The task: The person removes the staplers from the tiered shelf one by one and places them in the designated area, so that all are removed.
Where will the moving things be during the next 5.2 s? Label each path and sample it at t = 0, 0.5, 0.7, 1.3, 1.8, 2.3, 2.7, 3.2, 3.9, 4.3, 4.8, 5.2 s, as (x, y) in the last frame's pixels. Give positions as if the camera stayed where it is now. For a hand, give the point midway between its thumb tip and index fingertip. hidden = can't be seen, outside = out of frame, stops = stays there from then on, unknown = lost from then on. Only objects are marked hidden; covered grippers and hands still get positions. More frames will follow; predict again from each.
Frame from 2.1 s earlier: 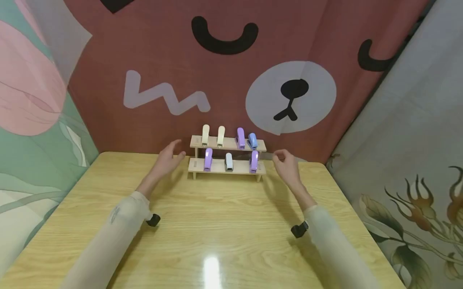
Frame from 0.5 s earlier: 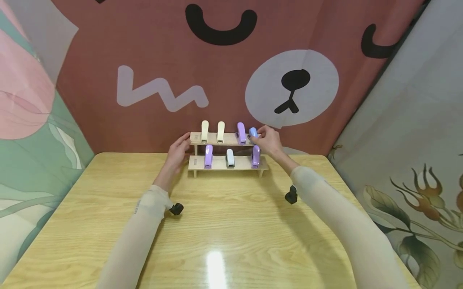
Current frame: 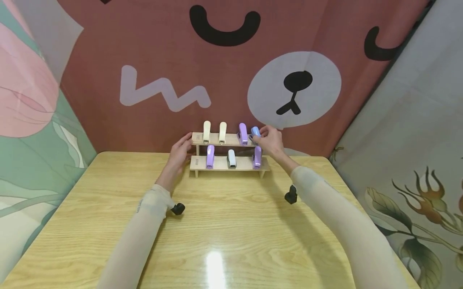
small blue stapler: (255, 132) (263, 129) (269, 129) (290, 135) (303, 147) (314, 156) (313, 158) stops
right hand: (259, 135) (268, 133) (274, 132) (295, 137) (308, 149) (320, 157) (318, 159) (319, 160) (319, 158) (310, 153) (292, 148) (278, 151)

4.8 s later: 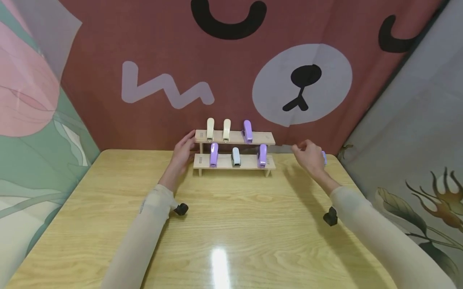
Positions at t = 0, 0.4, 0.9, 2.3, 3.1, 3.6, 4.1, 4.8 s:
purple stapler: (263, 155) (263, 155) (262, 156) (261, 155) (266, 153) (280, 154) (296, 155) (312, 157)
right hand: (299, 146) (284, 149) (267, 156) (265, 159) (271, 158) (285, 158) (301, 159) (316, 161)

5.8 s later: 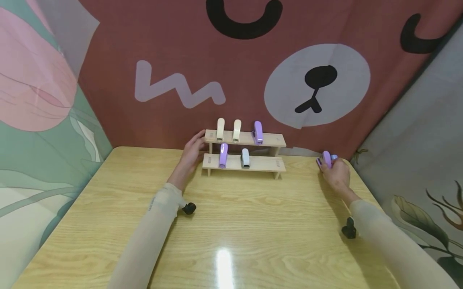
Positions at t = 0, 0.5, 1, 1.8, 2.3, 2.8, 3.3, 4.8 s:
right hand: (330, 165) (328, 164) (331, 163) (317, 149) (295, 141) (273, 134) (263, 135) (266, 136)

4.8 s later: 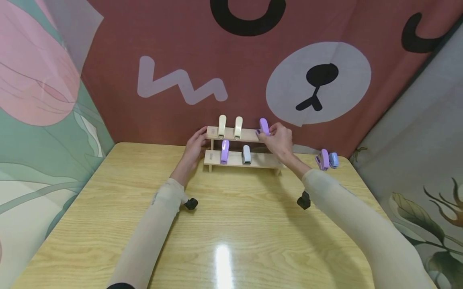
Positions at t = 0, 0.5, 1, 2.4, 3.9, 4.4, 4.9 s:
purple stapler: (264, 128) (274, 128) (286, 131) (309, 154) (310, 157) stops
right hand: (267, 133) (277, 134) (290, 137) (310, 159) (312, 164) (315, 158) (309, 149)

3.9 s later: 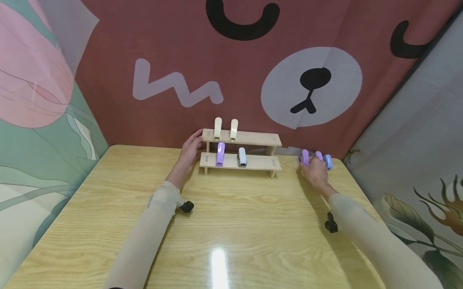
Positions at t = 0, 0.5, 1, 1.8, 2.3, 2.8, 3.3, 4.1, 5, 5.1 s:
right hand: (306, 166) (310, 160) (304, 150) (272, 138) (253, 137) (239, 135) (233, 136) (234, 137) (241, 134) (243, 133)

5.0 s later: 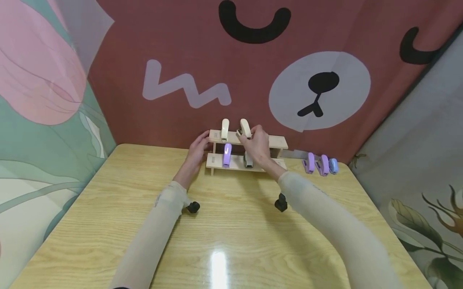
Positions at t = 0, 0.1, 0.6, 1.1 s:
cream stapler: (245, 128) (248, 128) (262, 129) (279, 131)
right hand: (249, 135) (251, 135) (265, 135) (284, 137)

